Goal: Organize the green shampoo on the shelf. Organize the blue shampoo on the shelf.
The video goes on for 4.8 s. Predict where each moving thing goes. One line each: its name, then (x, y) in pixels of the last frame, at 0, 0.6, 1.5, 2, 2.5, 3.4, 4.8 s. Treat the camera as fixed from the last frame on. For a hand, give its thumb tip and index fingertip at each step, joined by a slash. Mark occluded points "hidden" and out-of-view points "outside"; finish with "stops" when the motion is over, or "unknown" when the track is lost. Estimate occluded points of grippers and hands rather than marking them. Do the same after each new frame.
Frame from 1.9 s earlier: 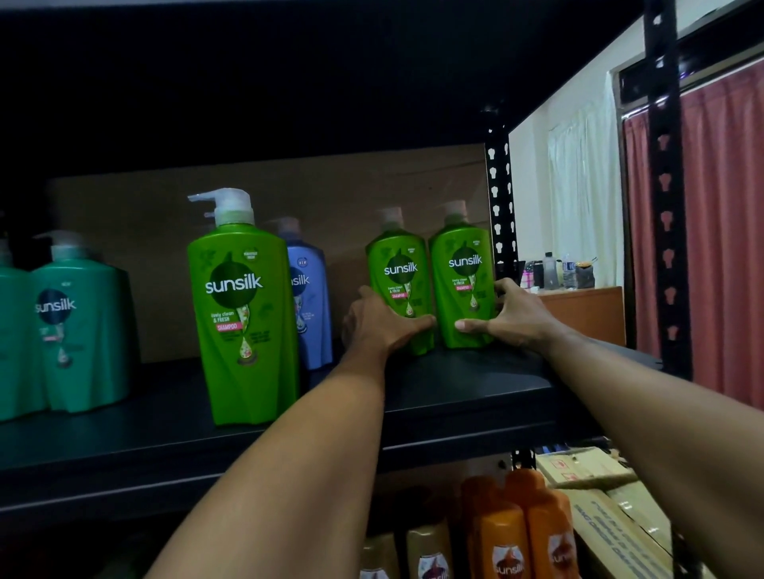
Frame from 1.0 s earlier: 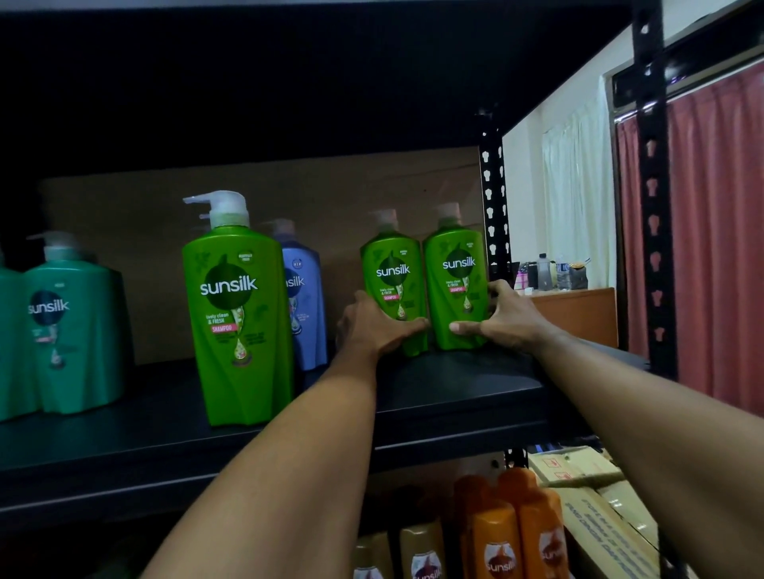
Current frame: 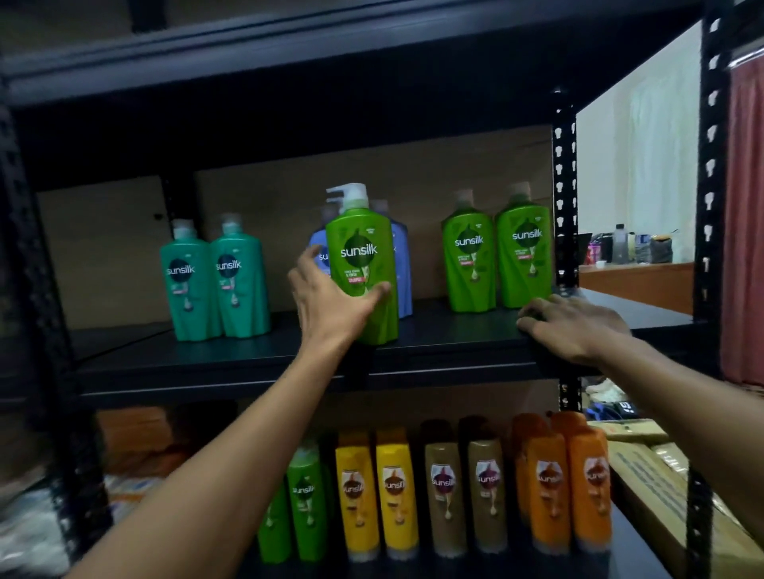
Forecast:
lime green Sunsilk pump bottle: (362, 272) (485, 258) (505, 255) stops
blue Sunsilk pump bottle: hidden (355, 271) (355, 271) (355, 271) (355, 271) (357, 270) (230, 286)
left hand: (389, 287)/(323, 247) (526, 272)/(483, 269) (529, 280)/(493, 270) (530, 283)/(494, 274) (488, 297)/(451, 272) (383, 298)/(332, 283) (357, 288)/(321, 262)
right hand: (517, 315)/(520, 311) (544, 299)/(544, 311) (542, 307)/(545, 310) (540, 306)/(544, 310) (521, 320)/(512, 309) (403, 321)/(402, 314) (381, 314)/(428, 282)

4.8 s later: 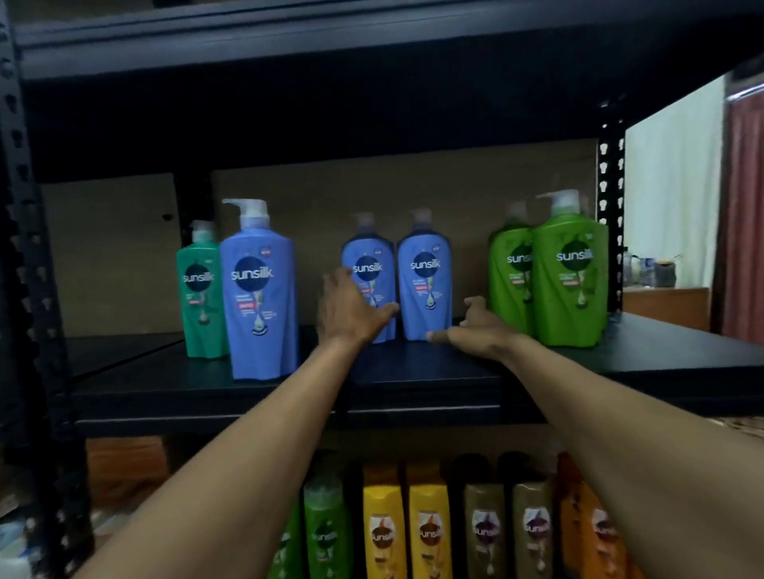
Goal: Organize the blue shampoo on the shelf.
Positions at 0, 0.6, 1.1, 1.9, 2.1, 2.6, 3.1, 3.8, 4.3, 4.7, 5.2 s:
blue Sunsilk pump bottle: (259, 298) (259, 298) (259, 298) (259, 298) (259, 298) (259, 298) (259, 298) (259, 298) (258, 296) (318, 294) (403, 285)
left hand: (398, 307)/(355, 276) (401, 321)/(355, 296) (404, 318)/(360, 304) (401, 327)/(356, 296) (403, 326)/(355, 298) (396, 326)/(352, 298) (397, 327)/(352, 302) (409, 354)/(362, 310) (296, 332)/(220, 286) (361, 325)/(313, 324) (435, 316)/(387, 311)
right hand: (423, 337)/(470, 302) (413, 328)/(442, 302) (420, 330)/(440, 311) (419, 329)/(448, 302) (419, 329)/(447, 302) (419, 329)/(444, 302) (418, 332)/(442, 303) (434, 351)/(447, 320) (430, 356)/(442, 358) (440, 356)/(452, 353) (439, 354)/(450, 348)

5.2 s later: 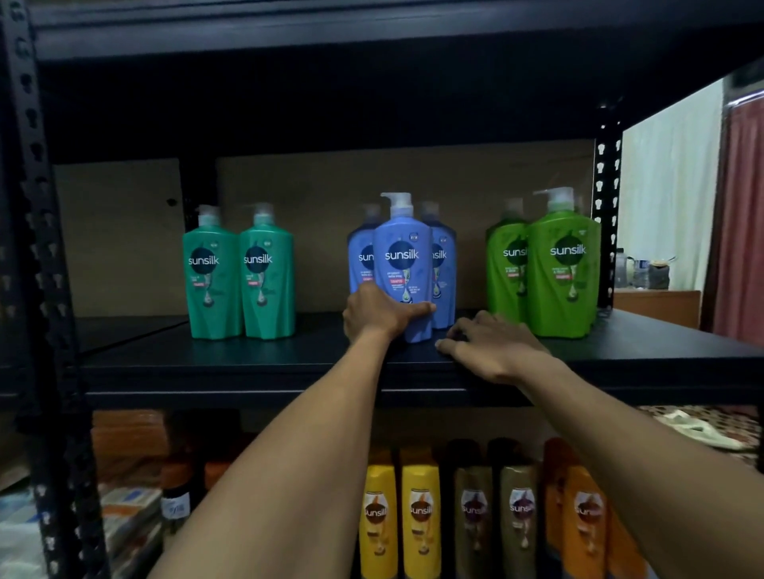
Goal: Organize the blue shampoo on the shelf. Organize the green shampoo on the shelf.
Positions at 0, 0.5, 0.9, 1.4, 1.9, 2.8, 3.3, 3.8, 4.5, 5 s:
teal green Sunsilk pump bottle: (211, 278) (211, 278) (211, 278) (211, 278) (211, 278) (211, 278) (211, 278) (214, 280) (222, 279) (259, 282)
teal green Sunsilk pump bottle: (267, 278) (267, 278) (267, 278) (267, 278) (267, 278) (267, 278) (267, 278) (268, 279) (303, 279) (388, 279)
left hand: (433, 303)/(387, 298) (440, 300)/(389, 293) (433, 309)/(385, 294) (441, 308)/(393, 302) (435, 312)/(378, 281) (432, 311)/(384, 290) (306, 308)/(277, 291) (227, 307)/(183, 287) (245, 314)/(226, 304) (280, 323)/(258, 308)
right hand: (436, 339)/(447, 335) (437, 339)/(449, 335) (437, 339)/(447, 334) (437, 339)/(448, 334) (436, 339)/(447, 335) (436, 339)/(448, 337) (350, 325)/(343, 300) (242, 312)/(296, 288) (273, 329)/(304, 309) (359, 341)/(388, 320)

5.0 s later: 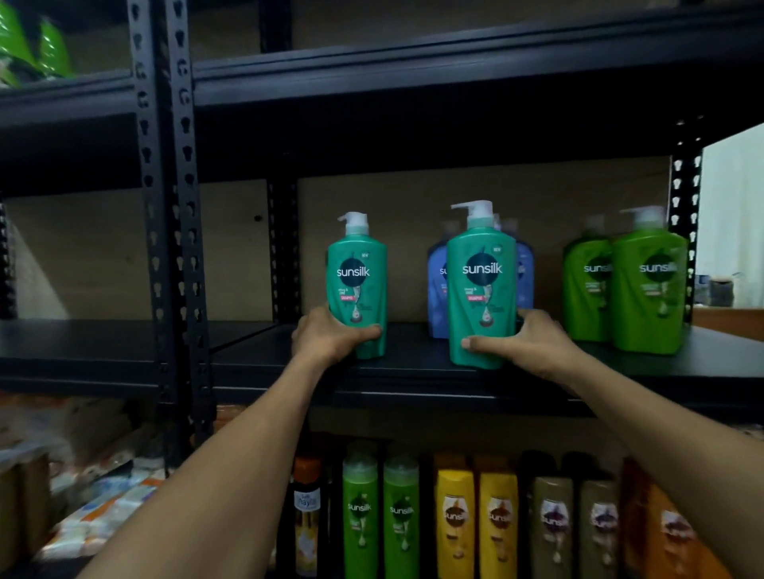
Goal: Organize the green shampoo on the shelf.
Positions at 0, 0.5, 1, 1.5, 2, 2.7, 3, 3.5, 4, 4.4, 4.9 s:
teal green Sunsilk pump bottle: (357, 293) (356, 291) (342, 291) (295, 290) (295, 290) (311, 286) stops
teal green Sunsilk pump bottle: (481, 293) (526, 291) stops
teal green Sunsilk pump bottle: hidden hidden hidden (349, 286) (363, 287) stops
left hand: (379, 331)/(355, 316) (380, 332)/(355, 318) (361, 334)/(342, 319) (310, 329)/(302, 315) (313, 329)/(302, 315) (329, 318)/(307, 309) (329, 316)/(305, 315) (331, 319)/(302, 313) stops
right hand: (462, 349)/(482, 331) (491, 333)/(550, 292) (378, 322)/(394, 270) (318, 315)/(368, 299) (348, 323)/(371, 314) (347, 319)/(370, 313) (350, 323)/(374, 314) (349, 324)/(378, 311) stops

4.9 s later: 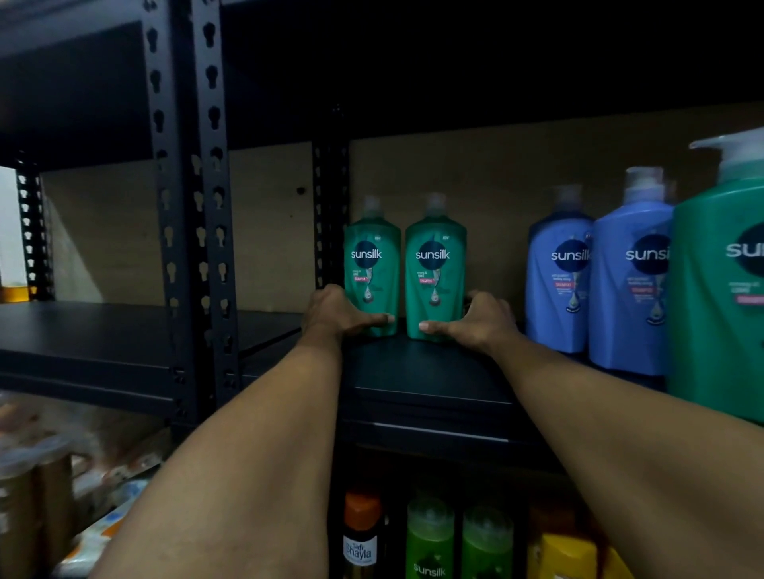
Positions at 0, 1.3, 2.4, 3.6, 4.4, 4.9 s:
teal green Sunsilk pump bottle: (371, 273) (357, 267) stops
teal green Sunsilk pump bottle: (727, 291) (727, 291) (559, 286) (387, 276) stops
left hand: (399, 317)/(350, 308) (593, 313)/(537, 279) (640, 338)/(526, 267) (415, 317)/(384, 301) (421, 322)/(365, 282) (431, 339)/(374, 298)
right hand: (417, 326)/(452, 304) (751, 345)/(747, 329) (677, 403)/(655, 401) (442, 356)/(442, 351) stops

